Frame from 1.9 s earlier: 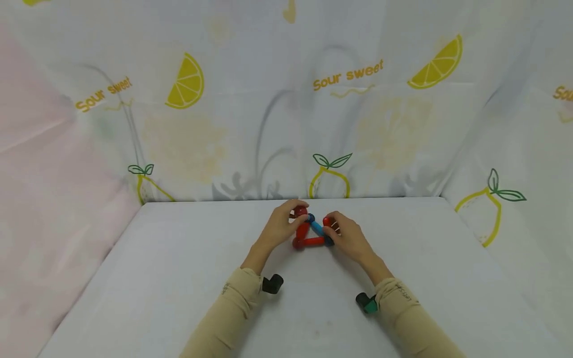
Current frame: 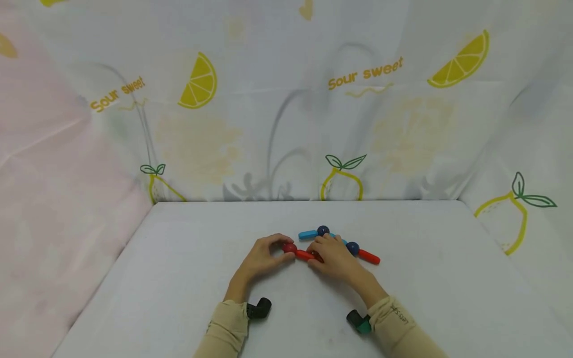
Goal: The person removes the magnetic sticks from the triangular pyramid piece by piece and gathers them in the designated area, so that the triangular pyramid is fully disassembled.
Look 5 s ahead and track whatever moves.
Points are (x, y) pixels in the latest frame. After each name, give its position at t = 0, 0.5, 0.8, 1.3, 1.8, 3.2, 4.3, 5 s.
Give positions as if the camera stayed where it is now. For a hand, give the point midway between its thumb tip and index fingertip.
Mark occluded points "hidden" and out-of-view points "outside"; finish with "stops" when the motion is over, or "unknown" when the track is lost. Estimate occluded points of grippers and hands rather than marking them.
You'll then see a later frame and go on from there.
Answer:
red magnetic ball: (289, 248) (292, 219) (298, 213) (296, 218) stops
red magnetic ball: (318, 258) (320, 260) (324, 260) (324, 260) (322, 261) (334, 270) (336, 275) (335, 283)
dark blue magnetic ball: (323, 232) (323, 232) (323, 232) (323, 232) (323, 232) (332, 236) (327, 242) (319, 251)
red magnetic stick: (304, 255) (307, 258) (308, 258) (307, 258) (307, 261) (283, 233) stops
red magnetic stick: (324, 240) (324, 240) (324, 240) (324, 240) (324, 240) (334, 252) (334, 259) (328, 265)
red magnetic stick: (369, 257) (369, 257) (369, 257) (369, 257) (369, 257) (383, 255) (381, 253) (377, 252)
light blue magnetic stick: (308, 235) (308, 235) (308, 235) (308, 235) (308, 235) (314, 243) (284, 239) (281, 240)
left hand: (289, 251) (288, 217) (296, 212) (295, 231) (302, 263) (309, 245) (279, 241) (310, 247)
right hand: (303, 260) (305, 262) (311, 264) (312, 265) (311, 266) (321, 243) (319, 247) (323, 253)

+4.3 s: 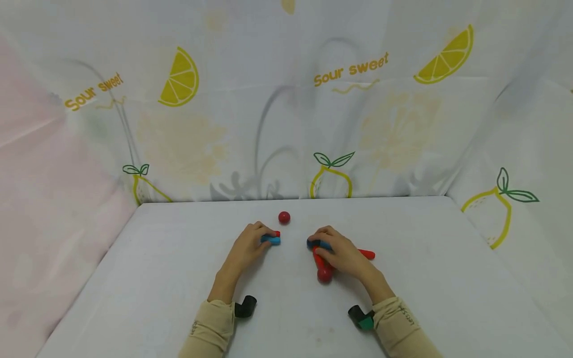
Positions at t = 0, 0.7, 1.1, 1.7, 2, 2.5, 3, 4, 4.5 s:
red magnetic ball: (324, 274) (323, 283) (329, 283) (325, 280) (324, 280) (323, 279) (322, 262) stops
dark blue magnetic ball: (312, 243) (305, 251) (301, 255) (297, 246) (298, 220) stops
red magnetic stick: (319, 260) (314, 266) (315, 269) (309, 272) (308, 269) (307, 270) (306, 259) (273, 248) (267, 247)
red magnetic stick: (330, 266) (330, 270) (334, 270) hidden hidden hidden hidden hidden (334, 252)
left hand: (268, 241) (298, 247) (300, 258) (297, 249) (299, 222) (296, 217) (304, 253) (271, 251) (265, 248)
right hand: (308, 247) (312, 252) (313, 251) (306, 274) (306, 270) (304, 274) (305, 266) (311, 258) (322, 256)

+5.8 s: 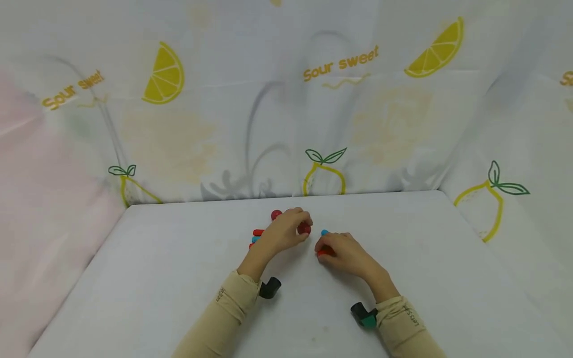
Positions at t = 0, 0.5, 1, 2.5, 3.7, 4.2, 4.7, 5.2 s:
red magnetic ball: (304, 229) (306, 214) hidden (301, 215) stops
red magnetic stick: (323, 254) (315, 260) (313, 263) (299, 248) (299, 251) (299, 252) (298, 261) (265, 263)
light blue magnetic stick: (325, 234) (325, 234) (325, 234) (296, 262) (256, 252) stops
left hand: (304, 233) (305, 216) (306, 224) (292, 265) (250, 254) (276, 247) (295, 265) (262, 266)
right hand: (313, 256) (303, 263) (301, 268) (310, 253) stops

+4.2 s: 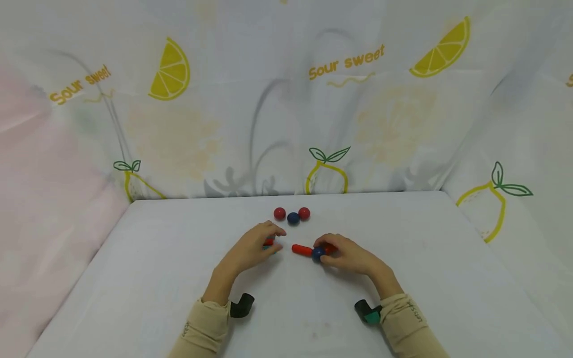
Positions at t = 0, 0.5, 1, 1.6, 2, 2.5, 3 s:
dark blue magnetic ball: (318, 255) (317, 255) (317, 254) (318, 250) (307, 256) (316, 221) (321, 211)
red magnetic stick: (302, 250) (301, 258) (268, 259) (263, 256) (256, 256) stops
left hand: (278, 245) (297, 263) (265, 262) (261, 257) (307, 258) (314, 224) (320, 210)
right hand: (313, 255) (312, 256) (312, 255) (325, 253) (314, 261) (315, 262) (325, 263)

